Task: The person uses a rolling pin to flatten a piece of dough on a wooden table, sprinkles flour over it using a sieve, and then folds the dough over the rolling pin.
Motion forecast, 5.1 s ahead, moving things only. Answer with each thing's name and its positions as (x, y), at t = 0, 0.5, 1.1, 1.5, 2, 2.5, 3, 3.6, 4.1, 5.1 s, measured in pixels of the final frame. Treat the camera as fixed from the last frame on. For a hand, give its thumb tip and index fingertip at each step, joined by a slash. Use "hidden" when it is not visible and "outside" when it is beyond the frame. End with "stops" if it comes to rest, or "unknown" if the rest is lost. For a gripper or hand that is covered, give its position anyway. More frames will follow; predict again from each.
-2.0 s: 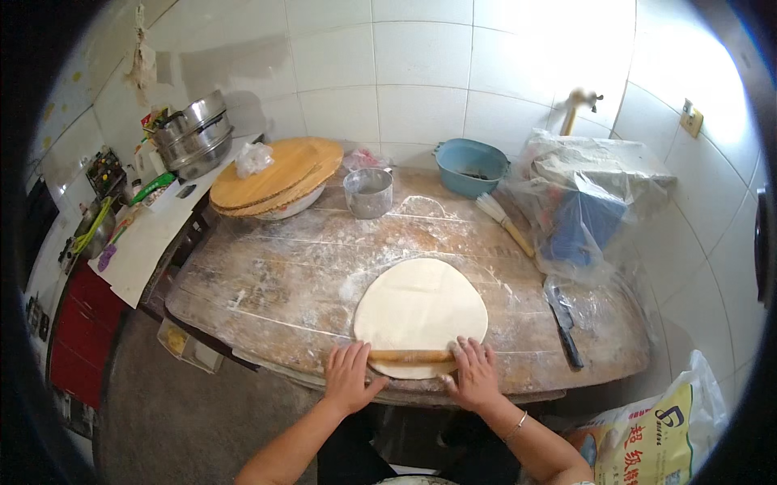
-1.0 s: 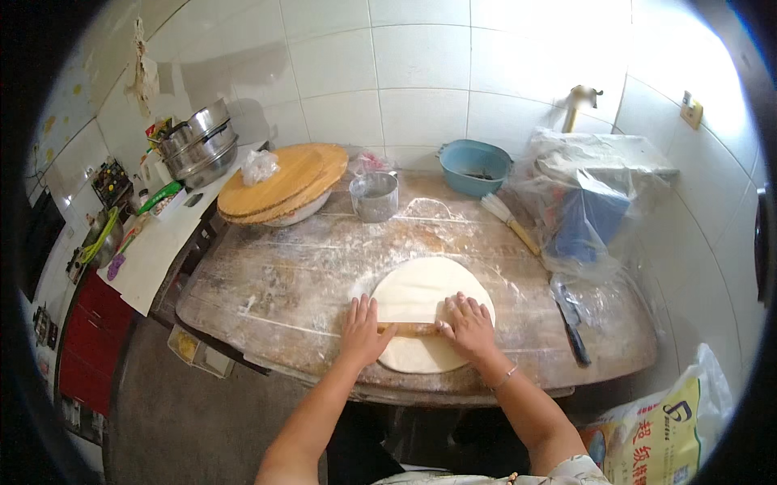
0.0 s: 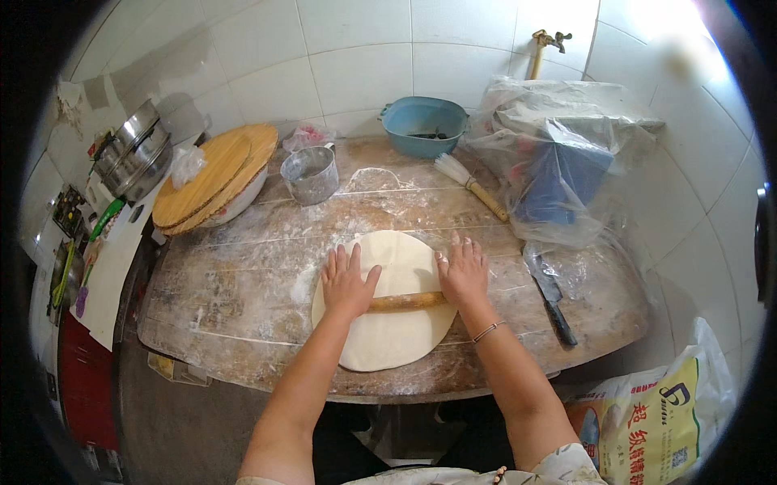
wooden rolling pin: (404, 302) (410, 347) (361, 329) (363, 296) (361, 339) (383, 338) (381, 301) (397, 353) (413, 291) (418, 321)
left hand: (377, 269)/(353, 247) (401, 364)/(374, 325) (334, 319)/(321, 291) (334, 260)/(312, 240) (344, 358)/(310, 318) (367, 337)/(347, 300) (356, 271)/(330, 249) (376, 377)/(358, 336) (394, 271)/(380, 242) (407, 336)/(391, 296)
right hand: (439, 256)/(458, 233) (450, 345)/(463, 318) (392, 305)/(396, 273) (392, 263)/(408, 237) (399, 343)/(404, 320) (416, 321)/(423, 286) (403, 265)/(423, 237) (439, 354)/(444, 338) (448, 253)/(458, 229) (449, 324)/(453, 300)

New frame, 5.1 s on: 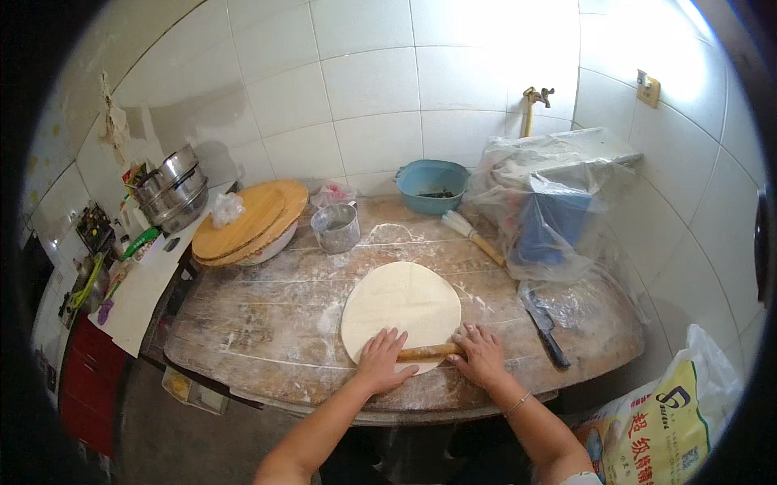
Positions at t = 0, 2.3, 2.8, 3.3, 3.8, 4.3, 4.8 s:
wooden rolling pin: (425, 353) (447, 335) (445, 335) (440, 339) (415, 370) (416, 332) (414, 381)
left hand: (415, 366)/(402, 332) (376, 325)/(372, 323) (345, 319)/(345, 320) (217, 432)/(204, 418) (410, 367)/(403, 339) (396, 294)/(373, 279) (394, 396)/(375, 366)
right hand: (453, 355)/(456, 335) (478, 363)/(489, 351) (475, 363)/(486, 350) (472, 363)/(483, 351) (442, 376)/(444, 357) (435, 301)/(449, 281) (442, 389)/(449, 366)

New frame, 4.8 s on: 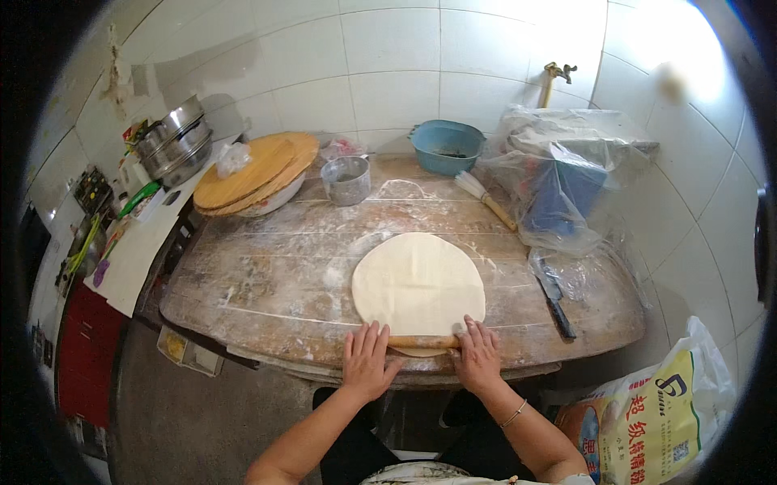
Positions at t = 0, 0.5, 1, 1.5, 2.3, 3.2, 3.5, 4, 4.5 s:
wooden rolling pin: (421, 342) (396, 299) (400, 294) (399, 338) (445, 311) (462, 288) (458, 292) (401, 318) (401, 288)
left hand: (401, 358)/(382, 325) (376, 283)/(365, 260) (381, 273)/(357, 252) (381, 355)/(360, 316) (431, 298)/(412, 267) (360, 276)/(357, 284) (369, 320)/(363, 321) (375, 302)/(361, 276) (373, 252)/(354, 237)
right hand: (449, 352)/(457, 329) (422, 274)/(429, 250) (417, 273)/(432, 251) (436, 351)/(443, 331) (469, 297)/(487, 278) (486, 331)/(496, 325) (484, 332)/(494, 323) (434, 308)/(436, 283) (431, 255)/(445, 236)

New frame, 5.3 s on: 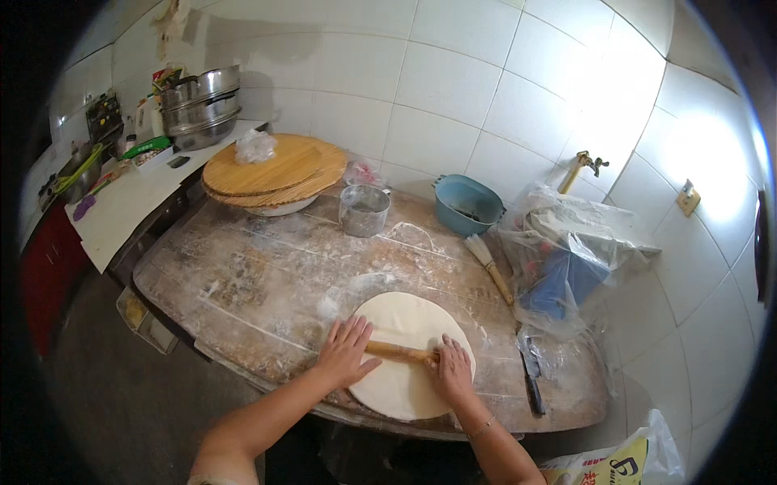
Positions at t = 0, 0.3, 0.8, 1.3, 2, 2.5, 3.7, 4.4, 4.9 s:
wooden rolling pin: (398, 353) (405, 318) (404, 324) (372, 379) (377, 334) (367, 385) (379, 396) (431, 348) (433, 379)
left hand: (379, 358)/(366, 324) (395, 288)/(386, 266) (394, 306)/(377, 279) (344, 389)/(333, 354) (362, 300)/(348, 277) (344, 400)/(332, 358) (360, 404)/(353, 364) unknown
right hand: (427, 362)/(437, 342) (439, 303)/(452, 286) (426, 318)/(443, 299) (405, 387)/(414, 368) (409, 311)/(426, 293) (400, 399)/(409, 383) (412, 412)/(421, 396) (476, 326)/(493, 314) (465, 394)/(473, 380)

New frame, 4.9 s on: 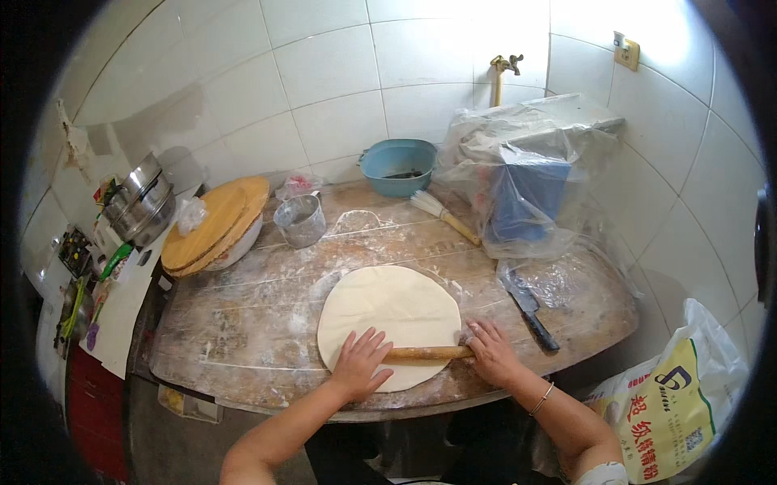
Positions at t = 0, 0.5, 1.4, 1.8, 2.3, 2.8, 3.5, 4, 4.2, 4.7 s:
wooden rolling pin: (424, 353) (415, 294) (416, 353) (426, 331) (423, 330) (376, 370) (368, 330) (366, 380) (348, 382) (355, 321)
flat round sheet of dough: (388, 326) (388, 326) (388, 326) (394, 324) (343, 337) (378, 331) stops
left hand: (392, 371)/(389, 340) (392, 274)/(383, 253) (392, 373)/(378, 342) (347, 308)/(332, 303) (293, 346)/(297, 344) (317, 362)/(306, 345) (341, 308)/(330, 288) (346, 403)/(317, 370) (332, 397)/(304, 368) (326, 301)/(313, 284)
right hand: (465, 356)/(467, 339) (447, 263)/(456, 246) (452, 361)/(463, 340) (468, 362)/(476, 351) (464, 362)/(472, 350) (421, 372)/(422, 353) (392, 302)/(413, 277) (407, 386)/(409, 366) (391, 379)/(384, 354) (374, 286)/(388, 260)

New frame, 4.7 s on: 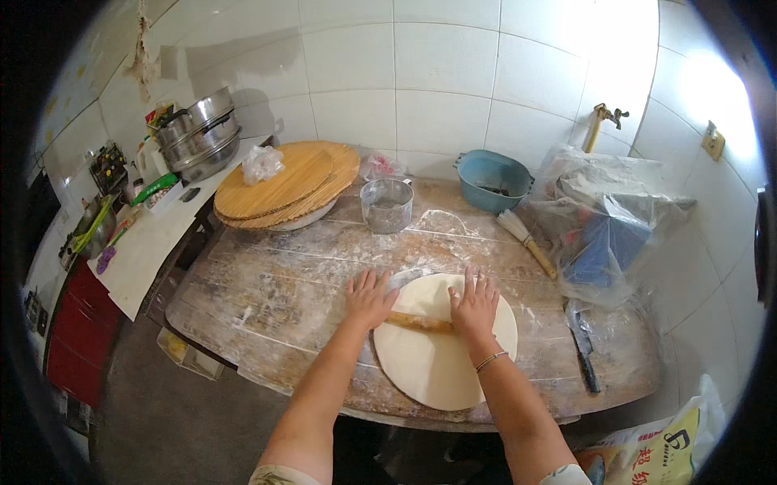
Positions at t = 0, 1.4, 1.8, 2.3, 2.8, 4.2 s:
wooden rolling pin: (420, 323) (440, 344) (432, 384) (467, 381) (463, 348) (455, 368)
left hand: (395, 295)/(383, 274) (425, 316)/(404, 288) (414, 396)/(391, 351) (455, 383)/(446, 340) (448, 311)/(436, 286) (391, 379)/(384, 359)
right hand: (451, 293)/(470, 271) (474, 318)/(494, 298) (465, 396)/(479, 372) (503, 378)/(518, 352) (498, 354)/(509, 329) (493, 390)/(500, 377)

